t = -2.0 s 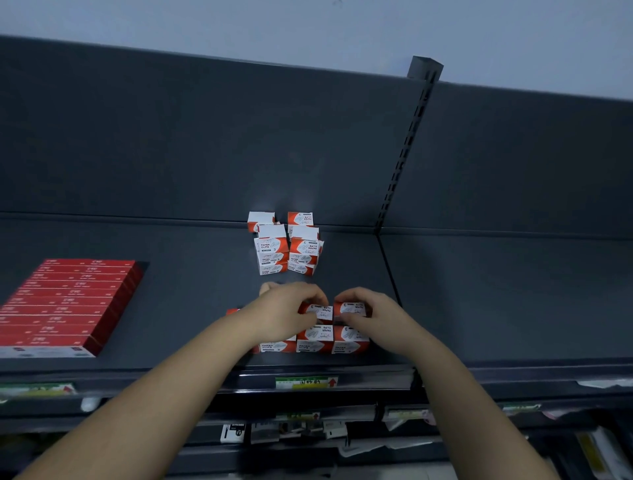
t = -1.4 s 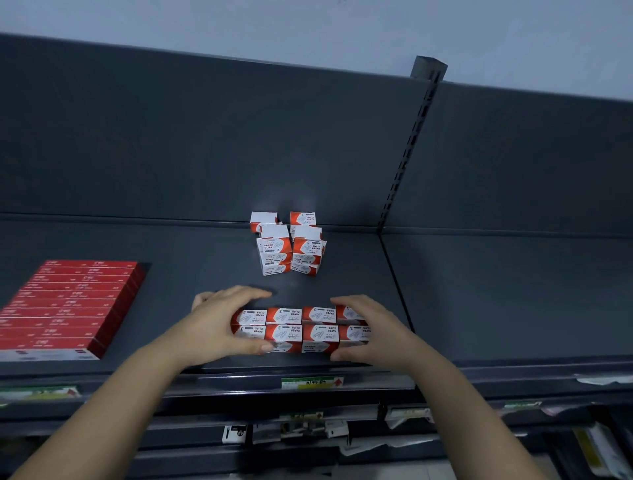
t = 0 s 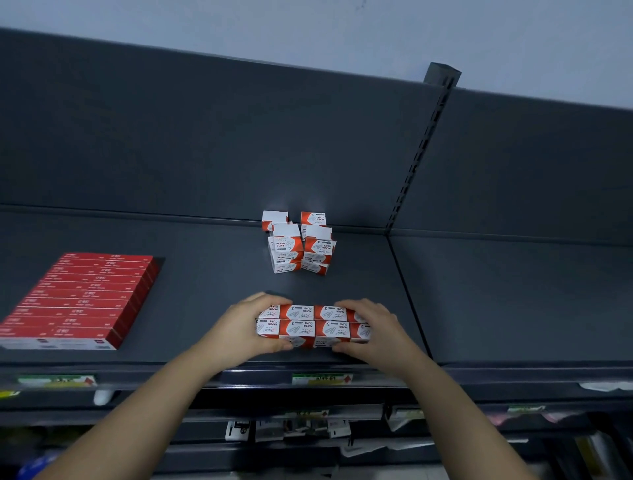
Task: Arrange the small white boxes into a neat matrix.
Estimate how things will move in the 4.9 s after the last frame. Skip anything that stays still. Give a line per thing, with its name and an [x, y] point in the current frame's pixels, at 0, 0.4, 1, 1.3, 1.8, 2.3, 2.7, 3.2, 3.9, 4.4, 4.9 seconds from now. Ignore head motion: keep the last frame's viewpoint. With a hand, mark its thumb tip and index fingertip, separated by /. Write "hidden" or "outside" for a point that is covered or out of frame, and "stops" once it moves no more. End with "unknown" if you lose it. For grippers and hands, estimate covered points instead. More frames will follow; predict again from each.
small white and red box: [286, 245] [286, 245] [287, 247] [287, 251] [293, 244] [294, 241] [297, 245] [285, 243] [267, 276] [263, 289] [261, 295]
small white and red box: [319, 246] [319, 246] [319, 250] [321, 254] [330, 243] [337, 257] [335, 247] [323, 245] [301, 277] [297, 292] [297, 297]
left hand: [292, 349]/[294, 304] [283, 284]/[278, 258] [281, 259]/[278, 234] [284, 263]/[282, 242] [289, 257]/[293, 231] [285, 253]/[292, 223] [286, 262]/[296, 228] [278, 253]/[284, 222] [269, 281]/[271, 264] [260, 288]/[271, 281] [267, 314]/[272, 291]
right hand: [331, 347]/[334, 304] [347, 286]/[349, 261] [319, 270]/[327, 244] [323, 258]/[333, 242] [334, 247]/[338, 225] [333, 246]/[328, 234] [328, 237]/[325, 234] [333, 227]/[321, 224] [296, 265]/[293, 260] [289, 288]/[288, 283] [279, 319]/[285, 288]

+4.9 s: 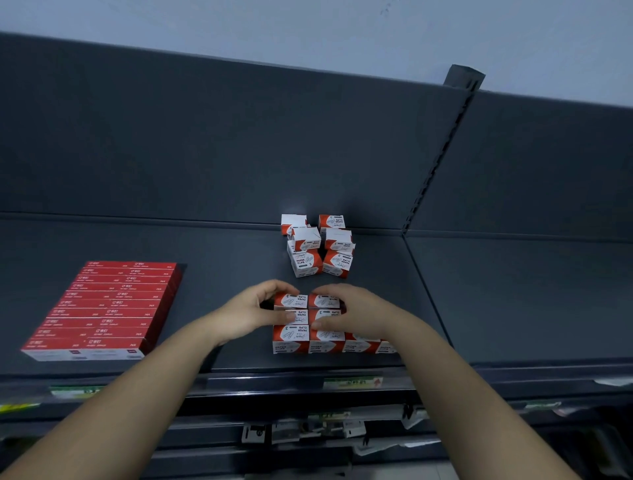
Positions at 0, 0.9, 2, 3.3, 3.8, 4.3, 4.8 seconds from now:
small white and red box: [307, 262] [307, 260] [318, 235] [356, 276] [362, 292] [357, 301] [354, 301]
small white and red box: [337, 262] [334, 260] [357, 232] [393, 278] [391, 293] [383, 301] hidden
left hand: [299, 319]/[299, 296] [302, 272]/[304, 255] [314, 248]/[314, 224] [354, 286]/[356, 262] [369, 297]/[370, 282] [341, 296]/[366, 297] [338, 311]/[334, 283]
right hand: [309, 324]/[310, 292] [342, 282]/[332, 257] [359, 242]/[362, 209] [376, 274]/[371, 259] [375, 298]/[371, 284] [374, 302]/[359, 291] [356, 321]/[352, 287]

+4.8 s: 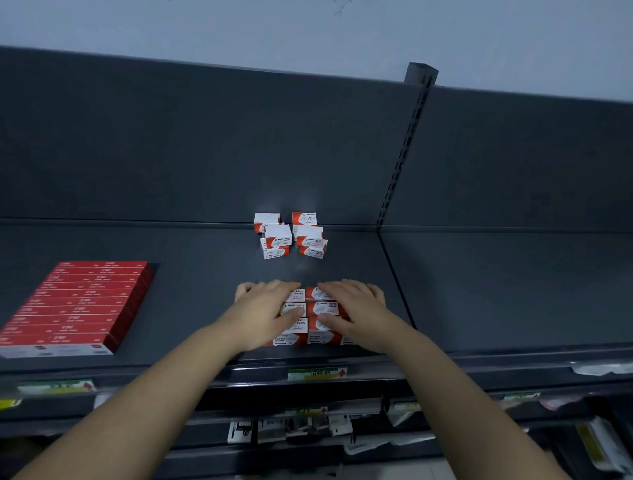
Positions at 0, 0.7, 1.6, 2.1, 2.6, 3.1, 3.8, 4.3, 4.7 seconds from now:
small white and red box: [278, 235] [278, 235] [281, 235] [278, 223] [288, 236] [296, 246] [280, 252] [264, 250] [262, 248]
small white and red box: [310, 236] [310, 236] [310, 244] [314, 239] [324, 238] [333, 248] [297, 269] [292, 265] [292, 255]
left hand: [302, 303]/[300, 277] [288, 273]/[285, 253] [268, 246]/[276, 228] [278, 230]/[275, 223] [281, 224]/[291, 229] [294, 257]/[295, 239] [280, 248]/[285, 239] [258, 249]/[257, 244] [251, 248]/[253, 243]
right hand: [320, 312]/[319, 280] [328, 284]/[324, 262] [314, 254]/[319, 239] [320, 233]/[320, 229] [336, 218]/[324, 232] [343, 227]/[333, 241] [325, 257]/[321, 253] [306, 262]/[304, 246] [289, 256]/[299, 259]

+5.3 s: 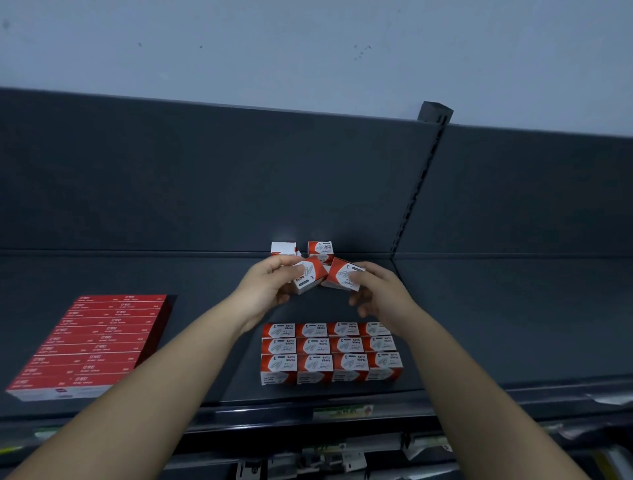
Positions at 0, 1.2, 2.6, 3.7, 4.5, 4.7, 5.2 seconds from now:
small white and red box: [309, 274] [316, 287] [280, 307] [278, 316] stops
small white and red box: [344, 274] [352, 286] [310, 305] [310, 316] stops
small white and red box: [290, 280] [290, 280] [290, 280] [288, 277] [294, 275] [303, 256] [324, 256]
small white and red box: [328, 274] [328, 274] [328, 274] [328, 274] [328, 275] [346, 265] [358, 260]
left hand: [303, 268]/[306, 262] [313, 277]/[316, 266] [283, 313]/[286, 300] [280, 287]/[282, 271] [291, 284]/[290, 263] [298, 269]/[298, 245] [319, 273]/[319, 242]
right hand: [347, 275]/[342, 273] [342, 286]/[342, 269] [296, 308]/[293, 290] [318, 282]/[318, 268] [329, 279]/[337, 268] [356, 258]/[347, 260] [371, 249]/[357, 250]

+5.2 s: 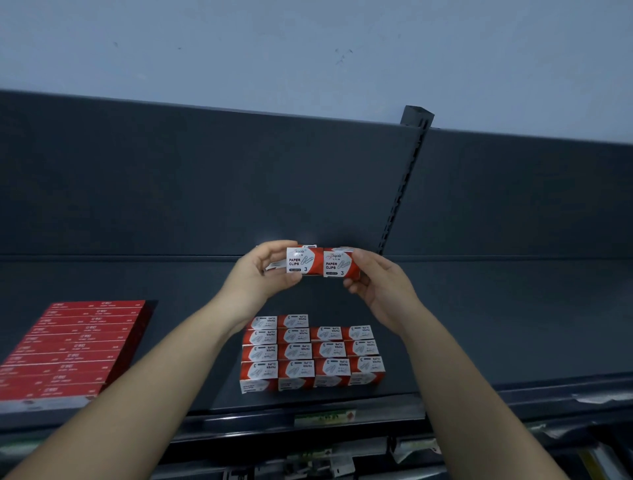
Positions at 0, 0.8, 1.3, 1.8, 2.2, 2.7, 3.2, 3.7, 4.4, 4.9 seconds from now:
small white and red box: [305, 260] [327, 276] [330, 296] [329, 314] [326, 317] stops
small white and red box: [340, 263] [366, 273] [363, 292] [357, 312] [354, 316] [349, 319] stops
small white and red box: [267, 254] [267, 254] [267, 254] [267, 254] [267, 254] [267, 254] [267, 255] [269, 256] [276, 245] [291, 253]
small white and red box: [305, 251] [305, 251] [305, 251] [305, 251] [305, 251] [305, 251] [305, 251] [304, 253] [310, 247] [322, 259]
left hand: [300, 277]/[300, 246] [318, 291]/[319, 265] [336, 300]/[341, 283] [328, 315]/[336, 305] [316, 311]/[329, 309] [305, 306]/[317, 280] [259, 269]/[261, 246] [265, 275]/[264, 249] [270, 244]/[272, 238] [285, 233]/[295, 248]
right hand: [351, 253]/[339, 253] [369, 266]/[366, 253] [355, 294]/[361, 282] [352, 319]/[357, 309] [340, 323]/[338, 305] [330, 328]/[328, 295] [315, 284]/[316, 250] [312, 275]/[312, 246] [312, 259]/[316, 243] [337, 250]/[340, 238]

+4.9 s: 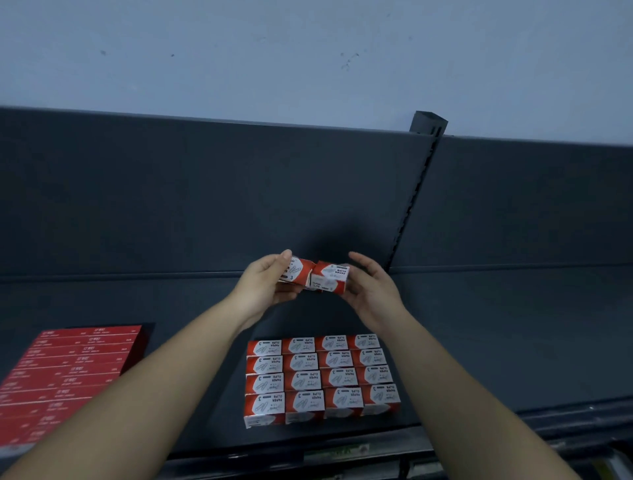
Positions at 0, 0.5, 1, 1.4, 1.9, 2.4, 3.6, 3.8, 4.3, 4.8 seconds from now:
small white and red box: [296, 271] [303, 279] [296, 284] [298, 289] [292, 297] [284, 303] [270, 330] stops
small white and red box: [329, 277] [339, 288] [340, 295] [334, 288] [331, 295] [324, 301] [300, 323] [301, 327] stops
left hand: [289, 252]/[300, 266] [295, 265]/[298, 273] [288, 269]/[292, 276] [295, 277]/[295, 282] [289, 285]/[288, 288] [282, 289]/[284, 287] [267, 329]/[276, 321] [272, 340]/[277, 322] [272, 306]/[275, 289] [274, 298]/[274, 287]
right hand: [345, 268]/[348, 254] [339, 272]/[332, 278] [330, 292]/[336, 273] [341, 281]/[333, 279] [333, 294]/[333, 285] [325, 298]/[326, 288] [292, 321]/[288, 310] [287, 341]/[285, 318] [307, 299]/[306, 284] [310, 296]/[312, 286]

